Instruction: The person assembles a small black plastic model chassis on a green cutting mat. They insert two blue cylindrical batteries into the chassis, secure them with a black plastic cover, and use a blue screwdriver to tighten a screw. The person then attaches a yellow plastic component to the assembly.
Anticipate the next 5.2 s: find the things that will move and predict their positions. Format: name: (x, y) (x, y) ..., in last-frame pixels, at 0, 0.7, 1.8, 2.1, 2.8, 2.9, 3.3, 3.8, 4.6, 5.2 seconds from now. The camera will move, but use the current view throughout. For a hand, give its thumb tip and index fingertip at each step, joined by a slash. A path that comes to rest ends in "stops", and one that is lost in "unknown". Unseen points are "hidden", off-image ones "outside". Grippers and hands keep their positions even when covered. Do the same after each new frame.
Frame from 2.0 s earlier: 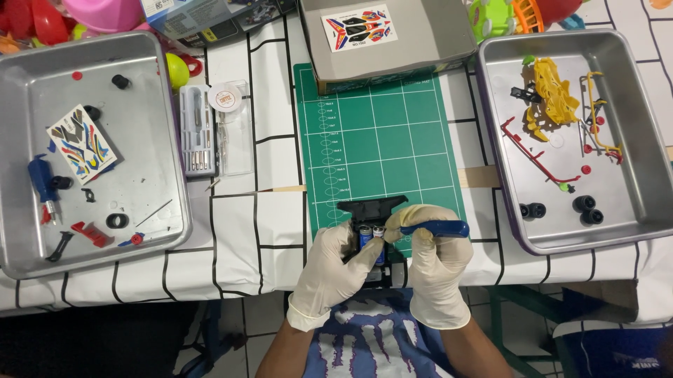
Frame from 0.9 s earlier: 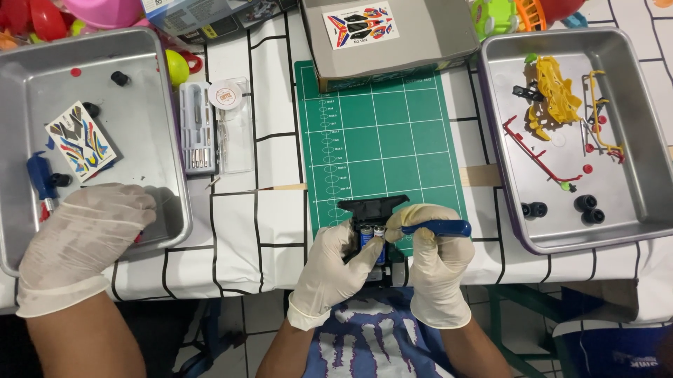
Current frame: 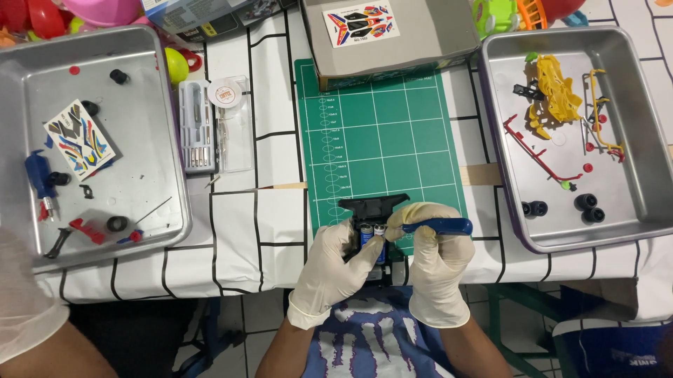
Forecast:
blue screwdriver: (435, 226) (437, 225) (436, 225) (437, 226) (498, 208) (546, 196) (567, 183) (527, 185) stops
blue cylindrical battery: (366, 236) (367, 236) (368, 238) (368, 238) (371, 240) (368, 240) (369, 246) (368, 250) hidden hidden
left hand: (384, 238)/(387, 242) (385, 237)/(386, 244) (385, 238)/(388, 240) (384, 238)/(390, 237) (386, 235)/(386, 246) (384, 236)/(384, 245) (386, 237)/(387, 234) (373, 228)/(370, 252) (371, 214)/(362, 254) (366, 218)/(361, 255)
right hand: (423, 229)/(411, 219) (424, 228)/(413, 220) (424, 228)/(411, 220) (422, 229)/(411, 221) (503, 207)/(472, 197) (553, 200)/(525, 181) (552, 193)/(559, 199) (537, 188)/(560, 168) (382, 239)/(388, 222) (381, 238)/(370, 208)

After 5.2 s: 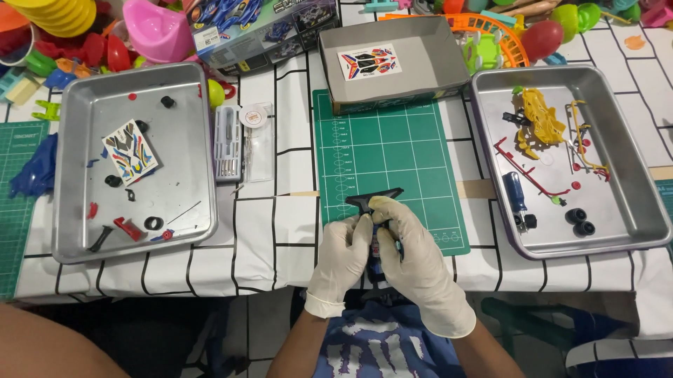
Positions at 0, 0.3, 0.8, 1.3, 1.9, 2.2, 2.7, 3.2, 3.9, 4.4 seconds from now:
black plastic model chassis: (376, 244) (376, 243) (385, 244) (387, 223) (385, 216) (381, 238) (379, 244) (388, 247) (383, 246) (383, 245)
blue cylindrical battery: (394, 242) (400, 245) (341, 191) hidden hidden hidden (184, 192) stops
left hand: (371, 216)/(366, 248) (368, 215)/(363, 246) (369, 214)/(369, 243) (325, 212)/(322, 221) (326, 204)/(318, 219) (344, 214)/(334, 234) (366, 223)/(346, 248) (376, 227)/(358, 252) (372, 228)/(353, 253) (372, 228)/(352, 253)
right hand: (384, 232)/(375, 204) (379, 236)/(379, 203) (345, 167)/(317, 121) (158, 181)/(150, 172) (163, 186)/(157, 185) (182, 185)/(169, 172) (537, 221)/(533, 200) (402, 233)/(402, 222) (582, 207)/(592, 181) (579, 206)/(585, 181)

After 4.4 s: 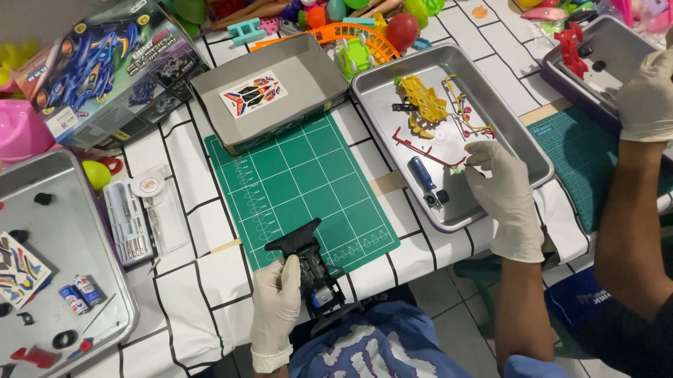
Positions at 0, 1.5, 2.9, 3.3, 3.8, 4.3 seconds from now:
left hand: (295, 258)/(283, 291) (297, 258)/(294, 296) (298, 259)/(297, 297) (297, 263)/(291, 303) (301, 263)/(296, 300) (304, 263)/(299, 300)
right hand: (470, 172)/(467, 149) (320, 262)/(308, 243) (309, 258)/(301, 233) (317, 263)/(317, 221) (312, 268)/(310, 229) (302, 266)/(306, 226)

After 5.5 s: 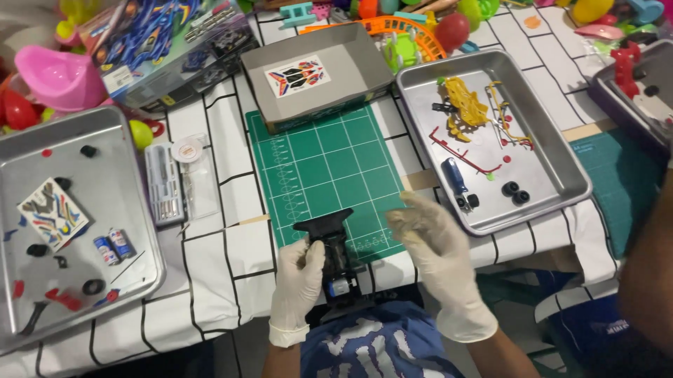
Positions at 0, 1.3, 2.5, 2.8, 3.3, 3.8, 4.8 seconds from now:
small black plastic cover: (443, 107) (441, 102) (452, 117) (435, 138) (363, 221) (336, 225) (329, 232)
yellow plastic car body shell: (464, 107) (462, 96) (456, 101) (449, 102) stops
left hand: (322, 242)/(302, 270) (310, 232)/(301, 264) (316, 233)/(308, 261) (317, 233)/(316, 256) (324, 233)/(325, 256) (320, 239)/(340, 226) (314, 243)/(301, 267)
right hand: (399, 232)/(403, 197) (453, 110)/(436, 102) (448, 120)/(461, 116) (442, 142)/(433, 135) (362, 231)/(363, 206) (342, 226)/(346, 212) (377, 227)/(370, 222)

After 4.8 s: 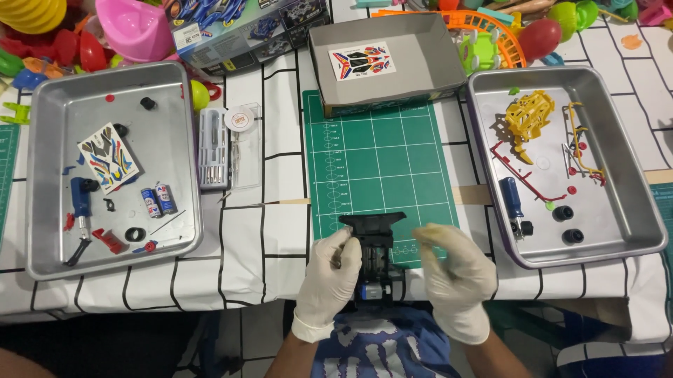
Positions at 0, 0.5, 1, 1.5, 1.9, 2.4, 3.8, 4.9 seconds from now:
black plastic model chassis: (373, 258) (385, 289) (398, 302) (411, 322) (415, 331) (418, 336) (407, 326) (403, 317)
small black plastic cover: (373, 232) (385, 286) (398, 300) (410, 321) (413, 331) (416, 341) (407, 327) (402, 317)
left hand: (357, 240)/(340, 262) (366, 291)/(378, 281) (378, 310)/(392, 282) (388, 325)/(402, 300) (404, 352)/(410, 319) (414, 377)/(411, 313) (389, 338)/(397, 313) (386, 325)/(394, 295)
right hand: (427, 238)/(424, 233) (404, 292)/(410, 270) (413, 305)/(421, 287) (429, 329)/(431, 309) (435, 334)/(434, 314) (434, 335)/(435, 317) (418, 331)/(422, 309) (416, 320)/(417, 307)

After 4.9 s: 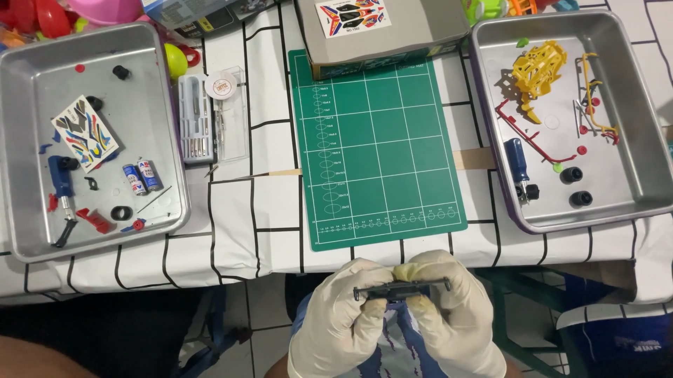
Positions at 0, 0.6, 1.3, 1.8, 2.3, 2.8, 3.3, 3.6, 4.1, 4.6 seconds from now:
black plastic model chassis: (400, 292) (401, 313) (402, 317) (397, 284) (396, 289) (399, 298) (399, 294) (403, 301) (404, 307) (404, 300)
small black plastic cover: (399, 292) (398, 313) (400, 319) (396, 285) (396, 289) (396, 286) (399, 292) (402, 302) (404, 309) (404, 301)
left hand: (380, 301)/(390, 268) (391, 319)/(398, 299) (405, 327)/(406, 313) (383, 291)/(391, 276) (384, 300)/(385, 272) (395, 304)/(396, 285) (391, 309)/(391, 274) (386, 314)/(383, 279) (392, 322)/(388, 287) (391, 317)/(387, 284)
right hand: (414, 293)/(415, 280) (417, 320)/(408, 296) (415, 332)/(417, 310) (414, 288)/(411, 275) (406, 300)/(401, 277) (406, 300)/(421, 298) (412, 302)/(415, 290) (410, 310)/(407, 289) (421, 317)/(422, 300) (422, 304)/(419, 296)

